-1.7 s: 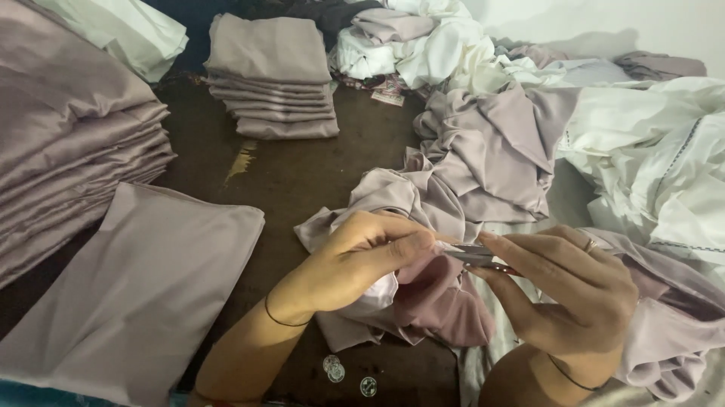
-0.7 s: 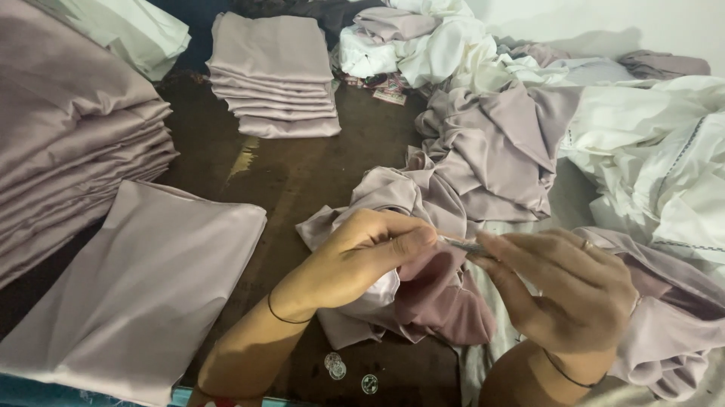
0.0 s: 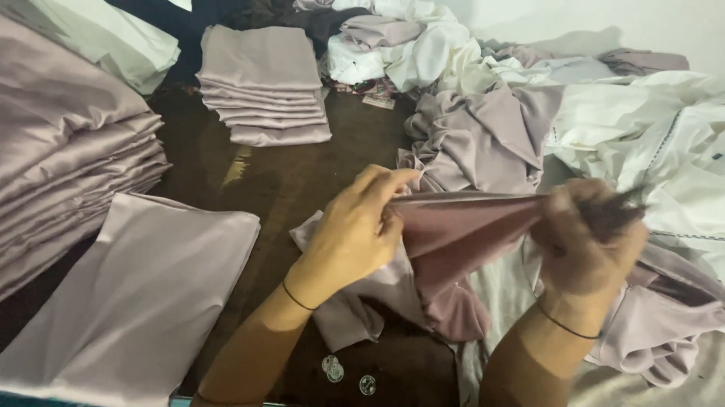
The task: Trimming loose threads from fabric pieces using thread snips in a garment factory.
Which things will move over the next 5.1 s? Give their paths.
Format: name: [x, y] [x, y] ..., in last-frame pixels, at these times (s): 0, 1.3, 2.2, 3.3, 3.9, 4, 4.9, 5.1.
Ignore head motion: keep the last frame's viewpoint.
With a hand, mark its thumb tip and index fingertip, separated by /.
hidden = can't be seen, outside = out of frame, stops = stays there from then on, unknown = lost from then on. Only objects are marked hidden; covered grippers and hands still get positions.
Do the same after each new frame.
red-handled thread snips: [608, 214] [609, 209] [668, 219] [468, 227] [474, 222] stops
pink and mauve satin fabric piece: [436, 254] [450, 255] [438, 246] [407, 263] [407, 260] [407, 256] [413, 254] [414, 254]
left hand: [390, 218]/[415, 179] [416, 198]/[429, 205] [350, 166]/[362, 175] [399, 195]/[350, 223] [402, 195]/[351, 214] [396, 185]/[360, 211] [394, 180]/[370, 208] [386, 177]/[376, 202]
right hand: [560, 197]/[556, 207] [554, 189]/[550, 211] [602, 192]/[600, 203] [446, 234]/[459, 201] [454, 227]/[463, 195] [458, 224]/[474, 188] [464, 228]/[473, 203] [464, 230]/[480, 195]

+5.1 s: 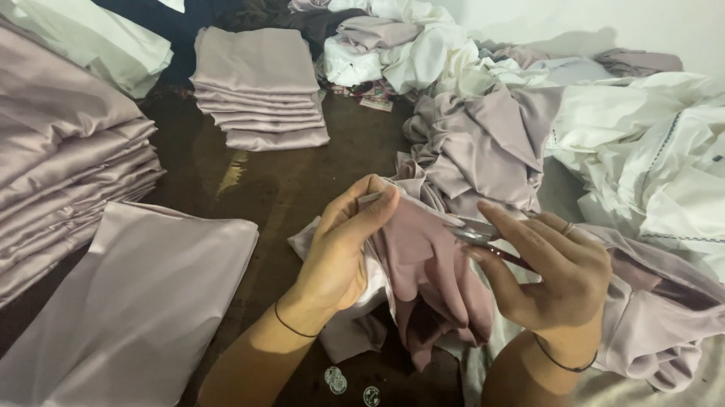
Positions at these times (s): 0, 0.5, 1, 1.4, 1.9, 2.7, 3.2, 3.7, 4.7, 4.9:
red-handled thread snips: [487, 241] [487, 242] [486, 240] [527, 247] [710, 237] [615, 206] [478, 232] [470, 233] [478, 245] [482, 246]
pink and mauve satin fabric piece: [421, 274] [421, 275] [422, 275] [424, 278] [461, 263] [444, 263] [412, 282] [412, 284] stops
left hand: [391, 193]/[380, 219] [392, 192]/[378, 219] [395, 194]/[379, 218] [402, 198]/[379, 225] [367, 212]/[380, 193] [376, 171]/[343, 194] [379, 174]/[348, 201] [391, 187]/[359, 212] [387, 187]/[364, 211] [390, 193]/[363, 212]
right hand: [472, 246]/[488, 210] [471, 249]/[485, 216] [473, 246]/[486, 217] [467, 280]/[471, 214] [650, 215]/[684, 258] [570, 177]/[566, 218] [450, 254]/[458, 210] [449, 244]/[461, 213] [448, 259]/[468, 230] [449, 262]/[470, 227]

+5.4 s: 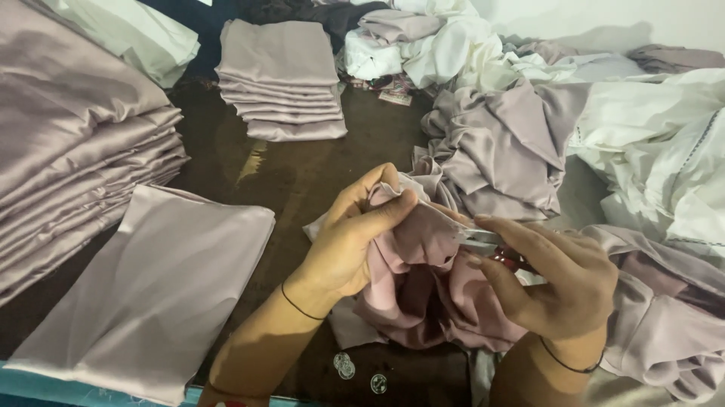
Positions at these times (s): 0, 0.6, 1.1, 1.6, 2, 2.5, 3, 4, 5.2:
left hand: [411, 194]/[387, 203] [414, 196]/[388, 209] [412, 196]/[390, 204] [412, 193]/[390, 205] [419, 198]/[395, 207] [418, 199]/[396, 204] [404, 197]/[373, 220] [402, 194]/[370, 219] [407, 189]/[385, 212]
right hand: [475, 257]/[489, 224] [484, 254]/[495, 226] [482, 249]/[500, 226] [484, 248]/[502, 221] [484, 259]/[503, 232] [486, 249]/[503, 229] [471, 251]/[500, 220] [474, 247]/[489, 224] [482, 250]/[492, 231]

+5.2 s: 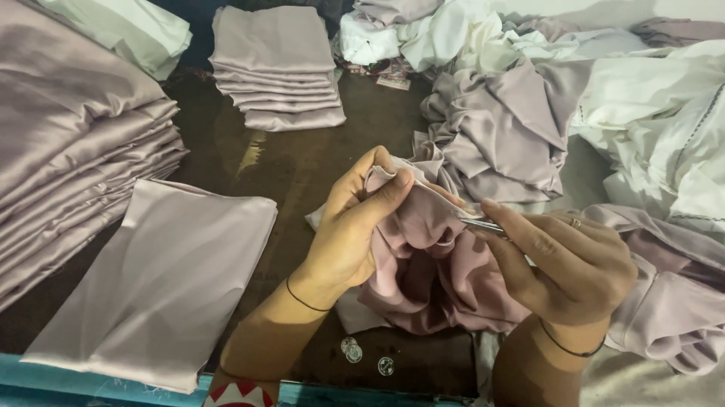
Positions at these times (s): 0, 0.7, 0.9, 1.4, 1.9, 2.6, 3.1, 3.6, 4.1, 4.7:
red-handled thread snips: [492, 227] [498, 239] [497, 240] [499, 241] [501, 240] [499, 244] [495, 242] [538, 252] [674, 234] [689, 219]
pink and mauve satin fabric piece: [431, 266] [428, 266] [429, 266] [432, 267] [432, 268] [431, 268] [430, 268] [430, 267] [455, 259] [466, 259]
left hand: [408, 172]/[387, 197] [402, 170]/[389, 193] [403, 170]/[394, 189] [412, 174]/[406, 183] [411, 175]/[399, 188] [412, 172]/[401, 190] [411, 176]/[397, 193] [399, 170]/[378, 186] [417, 204]/[388, 203] [415, 215]/[417, 211]
right hand: [484, 231]/[494, 212] [483, 247]/[500, 211] [477, 248]/[495, 213] [479, 246]/[497, 212] [491, 241]/[508, 217] [484, 248]/[503, 217] [479, 245]/[497, 218] [491, 253]/[510, 208] [612, 200]/[616, 199] [633, 191]/[609, 189]

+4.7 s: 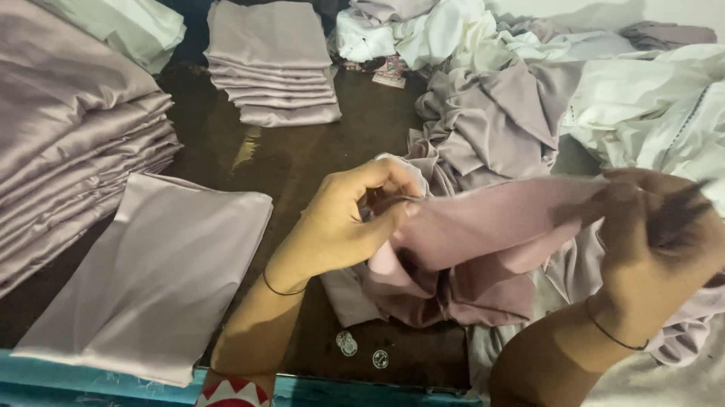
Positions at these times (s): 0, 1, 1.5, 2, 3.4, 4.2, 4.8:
red-handled thread snips: [677, 211] hidden hidden hidden hidden hidden [612, 142]
pink and mauve satin fabric piece: [464, 249] [491, 242] [498, 240] [491, 237] [473, 237] [468, 235] [449, 246]
left hand: [417, 204]/[418, 201] [425, 209]/[427, 204] [417, 213]/[421, 196] [426, 204]/[428, 190] [417, 213]/[420, 191] [404, 214]/[400, 194] [407, 170]/[402, 168]
right hand: [626, 185]/[603, 182] [695, 180]/[671, 225] outside/[710, 216] outside/[718, 215] [674, 181]/[685, 179] [694, 170]/[686, 201] [589, 133]/[603, 106]

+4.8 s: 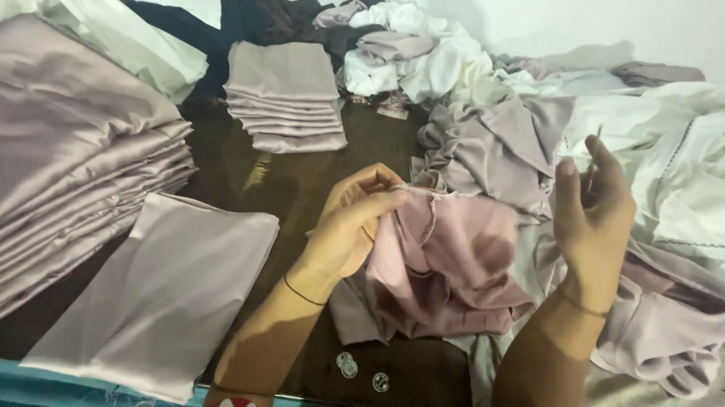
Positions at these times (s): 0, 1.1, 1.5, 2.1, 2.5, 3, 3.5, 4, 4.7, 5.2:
red-handled thread snips: [592, 172] [468, 209] [466, 213] [471, 220] [463, 224] [476, 227] [472, 230] [473, 229] [473, 233] [477, 234]
pink and mauve satin fabric piece: [442, 266] [417, 264] [421, 266] [420, 269] stops
left hand: [403, 195]/[398, 194] [390, 197]/[386, 196] [389, 193]/[391, 195] [403, 197]/[401, 192] [402, 201]/[398, 203] [402, 202]/[400, 202] [406, 205]/[401, 204] [409, 208]/[408, 210] [406, 211]/[408, 213] [401, 205]/[402, 208]
right hand: [570, 164]/[582, 140] [453, 214]/[474, 193] [454, 220]/[471, 197] [456, 227]/[480, 199] [448, 235]/[472, 208] [453, 238]/[474, 216] [449, 238]/[475, 218] [448, 240]/[473, 220] [450, 241]/[469, 222] [453, 246]/[475, 220]

